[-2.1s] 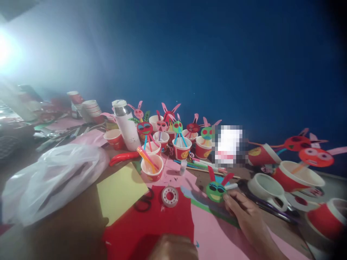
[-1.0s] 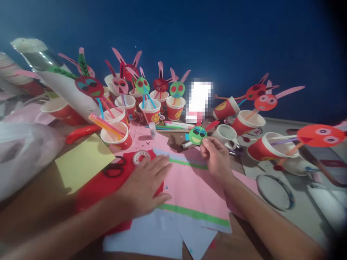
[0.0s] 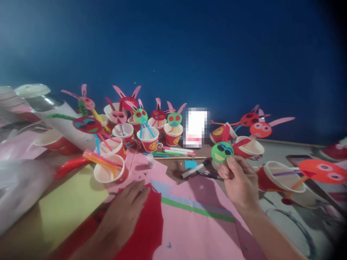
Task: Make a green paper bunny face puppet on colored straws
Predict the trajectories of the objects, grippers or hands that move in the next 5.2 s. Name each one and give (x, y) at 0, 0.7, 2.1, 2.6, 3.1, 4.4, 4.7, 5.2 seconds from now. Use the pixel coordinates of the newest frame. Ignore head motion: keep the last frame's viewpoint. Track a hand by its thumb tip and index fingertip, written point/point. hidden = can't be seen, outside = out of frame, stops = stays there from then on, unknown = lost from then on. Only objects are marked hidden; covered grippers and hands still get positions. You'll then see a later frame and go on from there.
green paper bunny face with red ears: (222, 152) (235, 152) (194, 180) stops
red paper cup with white inside: (111, 171) (111, 171) (111, 173) hidden hidden (144, 213) (99, 185) (113, 174)
bunch of yellow, orange and pink straws: (102, 161) (102, 161) (103, 164) hidden hidden outside (194, 221) (194, 190)
left hand: (136, 203)/(150, 190) (173, 228)/(180, 214) (106, 184)/(89, 164) unknown
right hand: (228, 158)/(228, 163) (241, 159)/(241, 165) (200, 178)/(203, 187) (205, 180)/(207, 187) (206, 181)/(208, 188) outside/(120, 258) (192, 231)/(183, 227) (201, 187)/(197, 189)

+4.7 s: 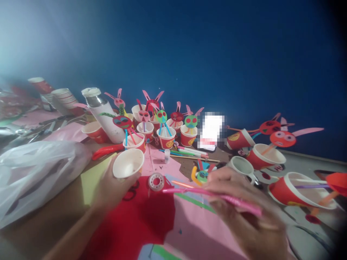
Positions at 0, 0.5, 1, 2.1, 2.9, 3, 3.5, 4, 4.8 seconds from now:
red paper cup with white inside: (128, 165) (138, 160) stops
bunch of yellow, orange and pink straws: (209, 192) (208, 177) (201, 191) (183, 194) (175, 200) (172, 195) (169, 191) (170, 193) (166, 186)
left hand: (139, 172)/(128, 156) (146, 165)/(137, 153) (147, 194)/(153, 184) (178, 188)/(180, 201) (181, 188)/(180, 189) (177, 184)/(176, 186) (174, 181)/(174, 188) (174, 183)/(174, 190) (170, 177)/(171, 182)
right hand: (207, 200)/(201, 191) (216, 173)/(212, 176) (209, 187)/(206, 172) (186, 184)/(191, 194) (183, 186)/(183, 207) (181, 191)/(180, 206) (175, 198)/(179, 206) (181, 204)/(183, 208) (178, 196)/(180, 204)

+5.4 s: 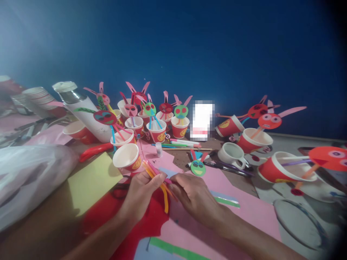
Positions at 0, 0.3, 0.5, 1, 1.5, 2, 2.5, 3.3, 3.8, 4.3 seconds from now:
bunch of yellow, orange and pink straws: (160, 182) (160, 182) (161, 182) (160, 181) (159, 180) (158, 179) (161, 174) (161, 178) (161, 178) (160, 182)
left hand: (164, 174)/(166, 175) (164, 173)/(165, 177) (165, 174)/(165, 178) (164, 173)/(165, 173) (162, 172)/(164, 172) (162, 169)/(163, 173) (160, 170)/(163, 174) (170, 186)/(169, 184) (168, 192)/(168, 184) (166, 190)/(165, 189)
right hand: (171, 184)/(179, 195) (172, 185)/(179, 196) (174, 186)/(178, 197) (171, 186)/(173, 186) (173, 184)/(172, 190) (174, 183)/(174, 195) (176, 180)/(175, 188) (175, 184)/(175, 189) (175, 190)/(173, 197) (171, 194)/(176, 204)

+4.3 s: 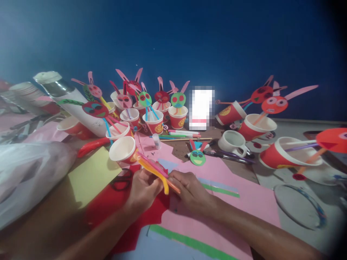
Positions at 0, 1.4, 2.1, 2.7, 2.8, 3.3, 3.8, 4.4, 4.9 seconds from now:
bunch of yellow, orange and pink straws: (157, 173) (163, 168) (159, 173) (163, 161) (161, 159) (157, 165) (155, 173) (155, 174) (155, 177)
left hand: (163, 181)/(163, 180) (165, 179)/(168, 180) (160, 178)/(160, 178) (150, 180)/(152, 185) (148, 186)/(150, 191) (137, 177)/(147, 177) (163, 169)/(162, 176) (163, 171)/(162, 180) (164, 173)/(164, 182)
right hand: (169, 185)/(175, 195) (169, 179)/(177, 191) (171, 186)/(181, 195) (171, 173)/(168, 177) (170, 174)/(166, 175) (167, 177)/(166, 185) (167, 181)/(166, 185) (167, 180)/(169, 182) (168, 180)/(168, 183)

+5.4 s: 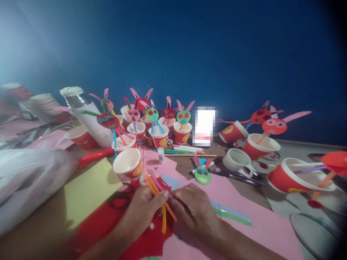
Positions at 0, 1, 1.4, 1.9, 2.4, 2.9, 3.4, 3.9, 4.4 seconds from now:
bunch of yellow, orange and pink straws: (160, 198) (160, 193) (159, 193) (160, 192) (155, 192) (157, 188) (157, 185) (169, 198) (178, 197)
left hand: (170, 191)/(169, 204) (169, 187)/(169, 197) (169, 191)/(169, 192) (168, 189)/(167, 197) (168, 190)/(168, 194) (169, 192)/(167, 196) (167, 191)/(169, 188) (175, 207)/(181, 191) (171, 192)/(175, 201)
right hand: (174, 198)/(179, 211) (173, 194)/(173, 202) (172, 196)/(172, 201) (171, 195)/(173, 205) (174, 193)/(175, 200) (174, 199)/(176, 208) (177, 193)/(175, 199) (176, 187)/(174, 195) (177, 187)/(180, 194)

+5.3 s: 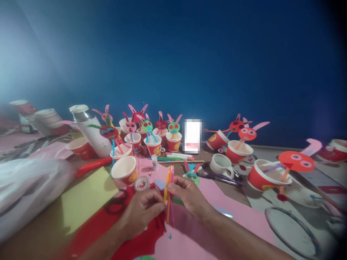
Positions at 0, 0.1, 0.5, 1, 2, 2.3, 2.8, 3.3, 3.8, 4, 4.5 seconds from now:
bunch of yellow, orange and pink straws: (169, 193) (170, 190) (171, 188) (162, 200) (164, 214) (161, 208) stops
left hand: (166, 203)/(162, 210) (164, 202)/(160, 208) (164, 194)/(161, 201) (160, 191)/(159, 191) (157, 192)/(162, 193) (157, 190)/(158, 192) (157, 186)/(160, 194) (160, 189)/(160, 200) (157, 186)/(159, 194) (159, 187)/(160, 196) (160, 186)/(161, 195)
right hand: (167, 184)/(171, 192) (168, 183)/(172, 190) (170, 179)/(173, 186) (160, 193)/(160, 196) (161, 197)/(161, 211) (160, 194)/(165, 198) (162, 198)/(169, 205) (161, 194)/(170, 204) stops

